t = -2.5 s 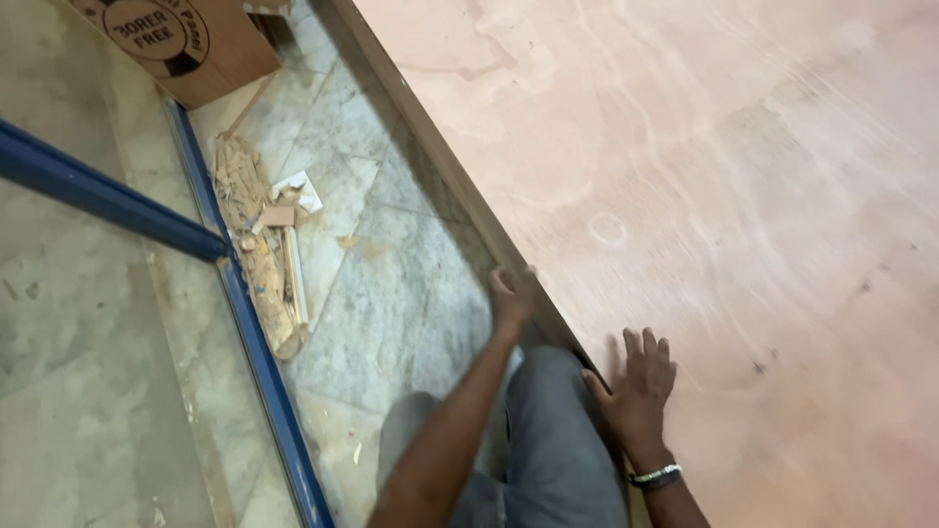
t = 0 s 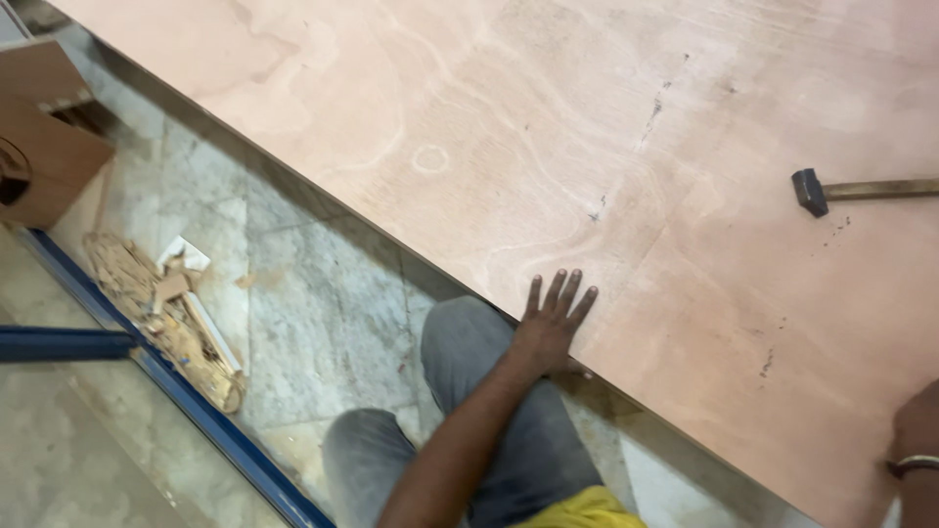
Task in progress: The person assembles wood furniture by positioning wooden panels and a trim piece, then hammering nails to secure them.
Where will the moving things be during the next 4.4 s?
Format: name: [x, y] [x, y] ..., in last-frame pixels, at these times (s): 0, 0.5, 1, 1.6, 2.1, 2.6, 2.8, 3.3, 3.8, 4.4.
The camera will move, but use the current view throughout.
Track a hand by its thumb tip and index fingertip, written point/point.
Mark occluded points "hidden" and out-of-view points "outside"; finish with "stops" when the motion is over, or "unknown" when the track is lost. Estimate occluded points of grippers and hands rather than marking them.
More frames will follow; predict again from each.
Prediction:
large pinkish plywood panel: [543, 132] [532, 142] [555, 147] [611, 214] [601, 189] [428, 89] stops
left hand: [587, 379]/[592, 288] [606, 376]/[586, 286] [690, 368]/[634, 274] [696, 358]/[617, 277] [702, 361]/[625, 277] [930, 510]/[820, 463] outside outside outside outside

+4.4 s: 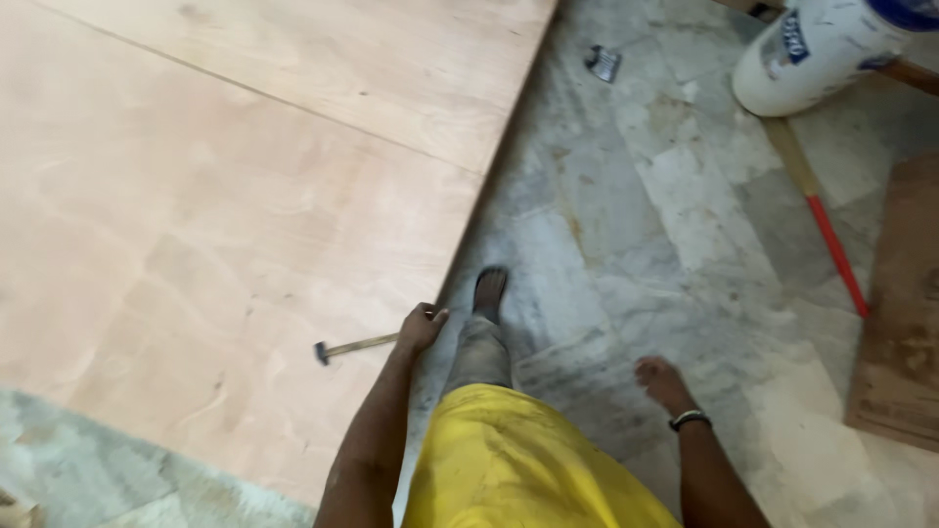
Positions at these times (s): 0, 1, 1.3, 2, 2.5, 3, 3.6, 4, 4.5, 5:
left hand: [447, 312]/[430, 309] outside outside outside outside outside outside outside outside outside
right hand: [645, 343]/[634, 345] outside outside outside outside outside outside outside outside outside

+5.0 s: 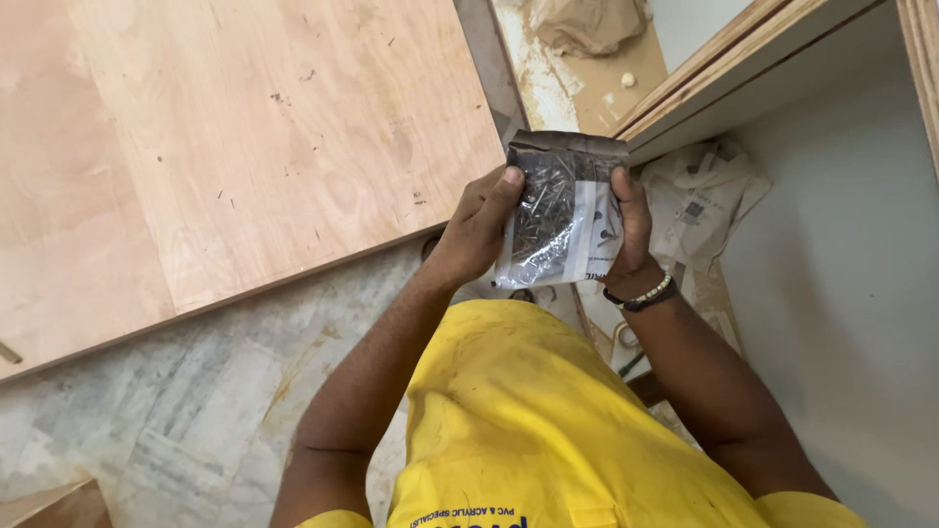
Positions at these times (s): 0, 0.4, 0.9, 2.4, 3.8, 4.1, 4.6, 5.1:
plastic packet of nails: [560, 210] [424, 158] [238, 110] [236, 478] outside outside outside outside
left hand: [513, 172]/[548, 184] [391, 122]/[443, 134] [256, 100]/[300, 98] [265, 449]/[266, 429] outside outside outside outside
right hand: [622, 167]/[561, 157] [515, 117]/[461, 105] [290, 106]/[309, 102] [301, 365]/[300, 372] outside outside outside outside

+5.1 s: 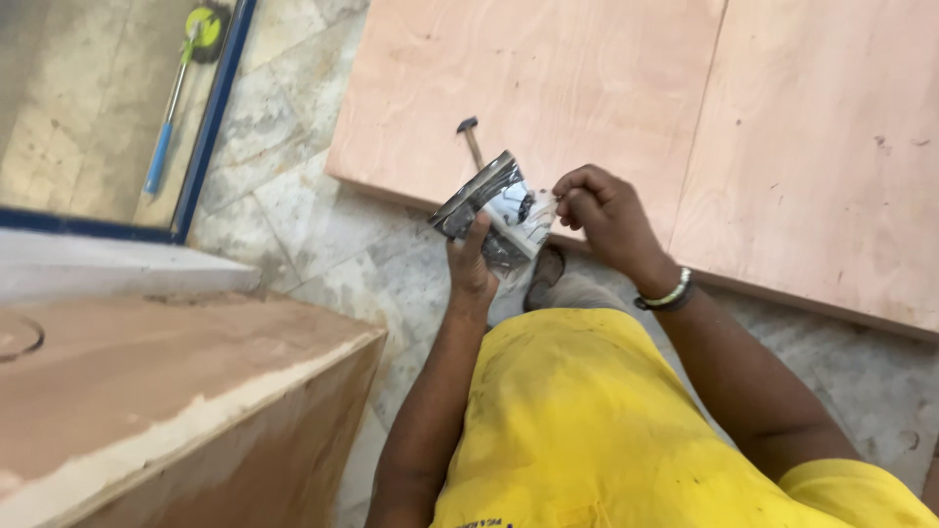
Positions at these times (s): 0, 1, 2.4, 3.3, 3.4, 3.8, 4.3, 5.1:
plastic packet of nails: [494, 213] [488, 108] [499, 96] [512, 109] [509, 102] [499, 99] [482, 109] [430, 118]
left hand: [486, 220]/[478, 200] [489, 112]/[482, 103] [504, 87]/[482, 74] [505, 109]/[504, 111] [505, 110]/[501, 110] [502, 111]/[502, 111] [487, 125]/[491, 119] [437, 133]/[432, 121]
right hand: [569, 192]/[557, 192] [484, 86]/[497, 91] [520, 76]/[516, 94] [524, 77]/[521, 85] [522, 73]/[526, 68] [509, 81]/[508, 70] [490, 90]/[488, 78] [421, 92]/[420, 88]

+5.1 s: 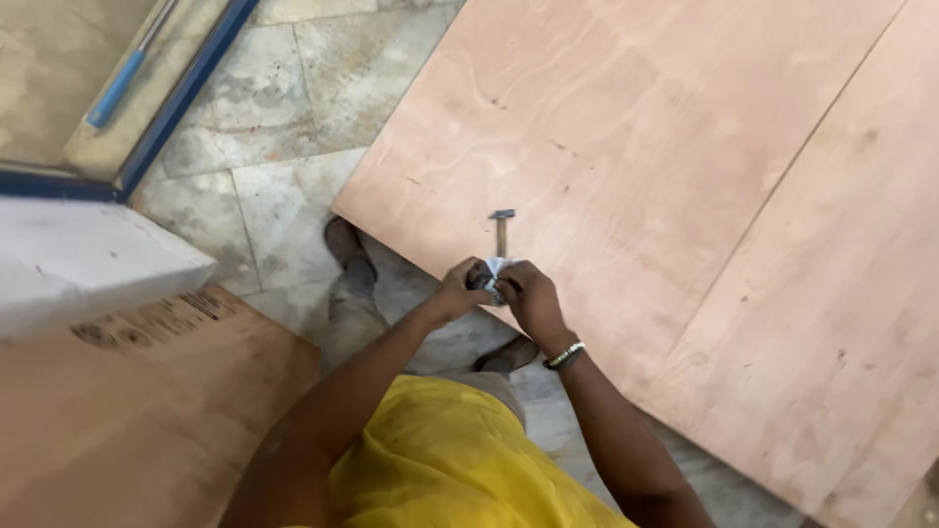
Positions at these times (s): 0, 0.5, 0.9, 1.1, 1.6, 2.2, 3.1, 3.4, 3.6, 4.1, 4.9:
plastic packet of nails: [490, 279] [450, 212] [467, 206] [462, 192] stops
large pinkish plywood panel: [616, 132] [616, 132] [616, 132] [616, 132] [588, 105] [541, 61] [480, 123] [484, 131] [486, 141] [488, 152] [481, 156]
left hand: [492, 296]/[489, 276] [449, 223]/[449, 209] [462, 214]/[461, 196] [442, 194]/[437, 176] [376, 166]/[370, 158] [366, 181]/[359, 184] [358, 167]/[372, 183] [362, 163]/[373, 173] [372, 173]/[371, 165] [366, 153]/[376, 162] [359, 152]/[371, 165]
right hand: [500, 285]/[499, 278] [454, 204]/[456, 203] [470, 202]/[472, 199] [477, 192]/[479, 188] [781, 328]/[769, 302] [390, 267]/[385, 273] [405, 246]/[391, 250] [407, 244]/[391, 249] [413, 242]/[397, 247] [407, 245]/[396, 247] [405, 246]/[395, 249]

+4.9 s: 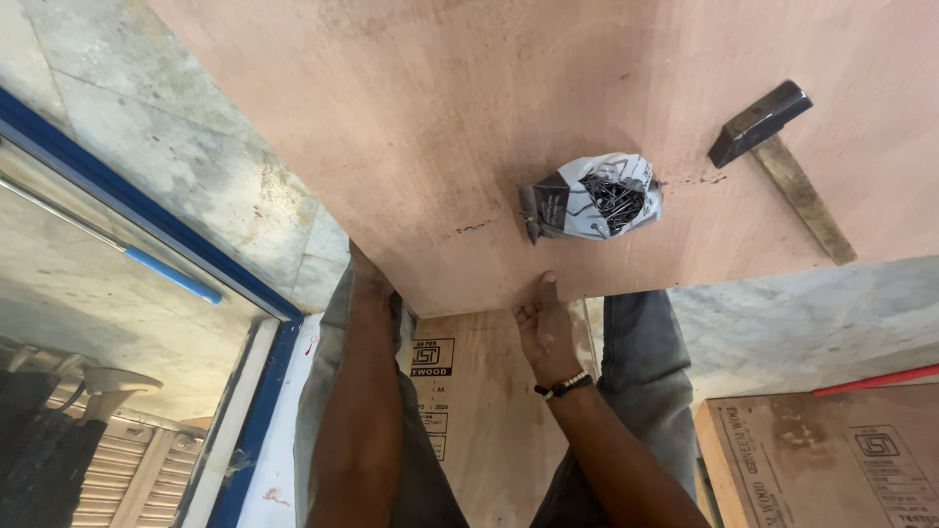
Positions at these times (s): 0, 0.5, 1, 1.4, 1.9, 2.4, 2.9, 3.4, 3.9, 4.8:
large pinkish plywood panel: [558, 88] outside outside outside outside outside outside outside outside outside
left hand: [355, 213]/[388, 189] [382, 152]/[400, 128] [396, 152]/[399, 125] [423, 166]/[409, 136] [423, 215]/[396, 178] [392, 197]/[408, 173] [442, 147]/[462, 123] [442, 136]/[482, 125] [420, 118]/[422, 83] [454, 49]/[410, 21]
right hand: [552, 276]/[540, 280] [545, 243]/[531, 249] [552, 250]/[527, 257] [567, 250]/[535, 261] [562, 258]/[537, 274] [564, 265]/[544, 260] [628, 221]/[601, 226] [626, 222]/[606, 214] [628, 239]/[629, 250] [621, 222]/[631, 219]

